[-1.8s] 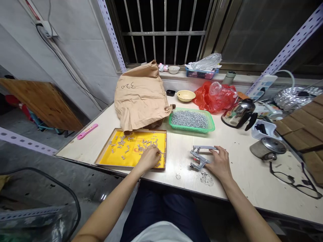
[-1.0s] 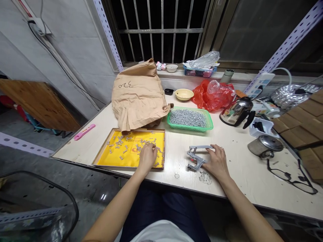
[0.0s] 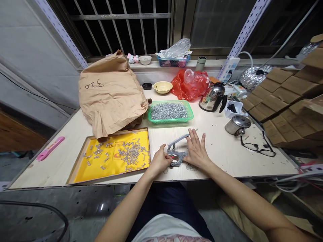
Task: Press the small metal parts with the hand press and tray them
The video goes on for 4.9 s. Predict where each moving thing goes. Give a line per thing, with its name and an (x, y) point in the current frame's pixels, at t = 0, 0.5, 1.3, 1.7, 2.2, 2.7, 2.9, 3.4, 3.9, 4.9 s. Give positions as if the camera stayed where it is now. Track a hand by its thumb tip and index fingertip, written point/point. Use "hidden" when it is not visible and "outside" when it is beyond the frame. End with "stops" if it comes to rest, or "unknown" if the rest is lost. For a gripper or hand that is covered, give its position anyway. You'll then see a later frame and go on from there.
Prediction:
gray metal hand press: (179, 156) (179, 157) (178, 151) (181, 150) (185, 152) (181, 154) (180, 153) (180, 152) (180, 154) (179, 151)
small metal part: hidden hidden hidden hidden hidden hidden hidden (166, 153) (174, 156) (173, 155)
left hand: (172, 160)/(166, 144) (175, 162)/(168, 146) (173, 152)/(171, 159) (174, 151)/(172, 154) (150, 127)/(150, 128) (146, 149)/(147, 149) (146, 150)/(146, 150) (168, 152)/(166, 152) (177, 157)/(174, 159) (176, 158)/(174, 160)
right hand: (179, 153)/(185, 138) (179, 155)/(185, 138) (184, 150)/(186, 148) (182, 148)/(189, 136) (185, 152)/(193, 141) (181, 153)/(188, 141) (180, 153)/(188, 141) (179, 150)/(187, 136) (180, 150)/(188, 136) (180, 148)/(186, 140)

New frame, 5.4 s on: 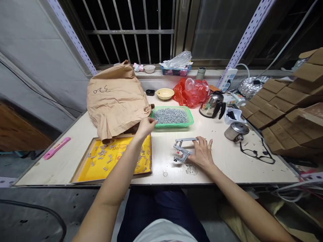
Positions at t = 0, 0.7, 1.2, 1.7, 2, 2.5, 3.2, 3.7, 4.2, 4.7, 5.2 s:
small metal part: hidden (169, 154) (173, 158) (173, 161) (173, 160) (172, 156) (156, 119) hidden hidden hidden hidden
small metal part: hidden hidden hidden hidden hidden hidden hidden hidden (167, 153) (173, 157) (174, 157)
left hand: (158, 123)/(156, 125) (168, 154)/(167, 156) (175, 159)/(173, 161) (175, 162)/(172, 165) (175, 162)/(172, 165) (173, 153)/(171, 161) (157, 120)/(156, 121) (147, 142)/(147, 140) (170, 155)/(168, 153) (175, 159)/(173, 159) (173, 157)/(172, 158)
right hand: (184, 152)/(192, 141) (179, 153)/(188, 138) (178, 154)/(188, 138) (179, 155)/(188, 140) (180, 153)/(187, 142) (185, 151)/(186, 149) (182, 153)/(191, 144) (179, 153)/(187, 145) (179, 151)/(188, 138) (180, 151)/(190, 137) (182, 151)/(189, 145)

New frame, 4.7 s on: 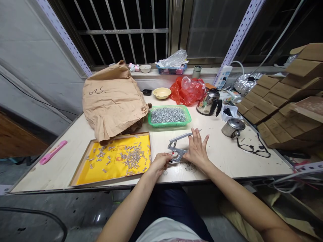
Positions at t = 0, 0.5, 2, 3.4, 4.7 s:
left hand: (174, 157)/(172, 158) (172, 156)/(171, 156) (146, 152)/(145, 151) (171, 152)/(170, 158) (142, 147)/(142, 146)
right hand: (179, 150)/(188, 136) (181, 149)/(187, 143) (180, 153)/(186, 144) (182, 151)/(186, 148) (181, 154)/(188, 143)

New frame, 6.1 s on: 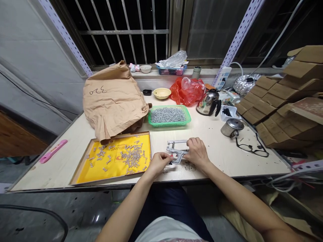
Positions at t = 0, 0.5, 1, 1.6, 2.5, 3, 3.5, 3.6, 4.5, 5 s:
small metal part: (173, 157) (173, 157) (157, 119) hidden hidden hidden hidden hidden hidden hidden
small metal part: hidden hidden hidden (152, 150) (174, 158) (173, 158) (170, 154) (171, 154) (160, 116) hidden
left hand: (174, 157)/(172, 161) (175, 158)/(173, 161) (158, 120)/(157, 122) (153, 151)/(153, 155) (175, 159)/(174, 160) (175, 158)/(174, 160) (172, 154)/(172, 158) (172, 154)/(171, 157) (161, 118)/(159, 119) (148, 157)/(146, 157)
right hand: (181, 150)/(187, 145) (181, 150)/(186, 142) (184, 152)/(192, 142) (179, 153)/(187, 140) (181, 152)/(188, 138) (180, 152)/(186, 142) (182, 150)/(186, 149) (182, 150)/(186, 149) (184, 151)/(191, 142) (181, 153)/(188, 143)

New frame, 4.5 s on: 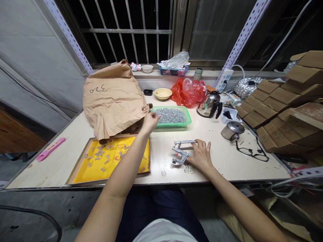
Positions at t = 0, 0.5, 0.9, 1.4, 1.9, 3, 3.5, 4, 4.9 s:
gray metal hand press: (183, 154) (180, 154) (180, 155) (180, 155) (178, 154) (177, 153) (178, 153) (182, 155) (177, 156)
left hand: (161, 119)/(160, 120) (147, 158)/(145, 158) (145, 156)/(145, 157) (147, 153)/(148, 156) (172, 159)/(171, 161) (167, 154)/(169, 157) (170, 153)/(168, 156) (149, 134)/(148, 136) (172, 159)/(170, 161)
right hand: (184, 153)/(191, 144) (181, 154)/(187, 145) (181, 154)/(188, 145) (180, 154)/(187, 143) (177, 153)/(186, 139) (180, 152)/(184, 149) (178, 152)/(186, 141) (182, 154)/(190, 144) (177, 153)/(184, 139)

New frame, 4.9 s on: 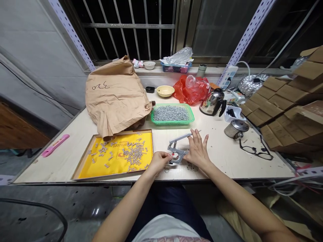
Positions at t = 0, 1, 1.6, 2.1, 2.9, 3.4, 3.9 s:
gray metal hand press: (180, 154) (180, 156) (180, 156) (181, 152) (184, 149) (182, 151) (182, 153)
small metal part: (173, 157) (173, 159) (173, 160) (174, 156) (169, 112) hidden hidden
left hand: (175, 156)/(173, 159) (176, 161)/(171, 164) (176, 161)/(173, 163) (176, 156)/(173, 162) (170, 113)/(168, 114) (145, 153)/(144, 154) (175, 156)/(174, 157)
right hand: (180, 151)/(187, 137) (181, 154)/(188, 138) (182, 152)/(187, 144) (186, 149)/(189, 148) (184, 148)/(193, 139) (181, 151)/(190, 140) (180, 151)/(189, 137)

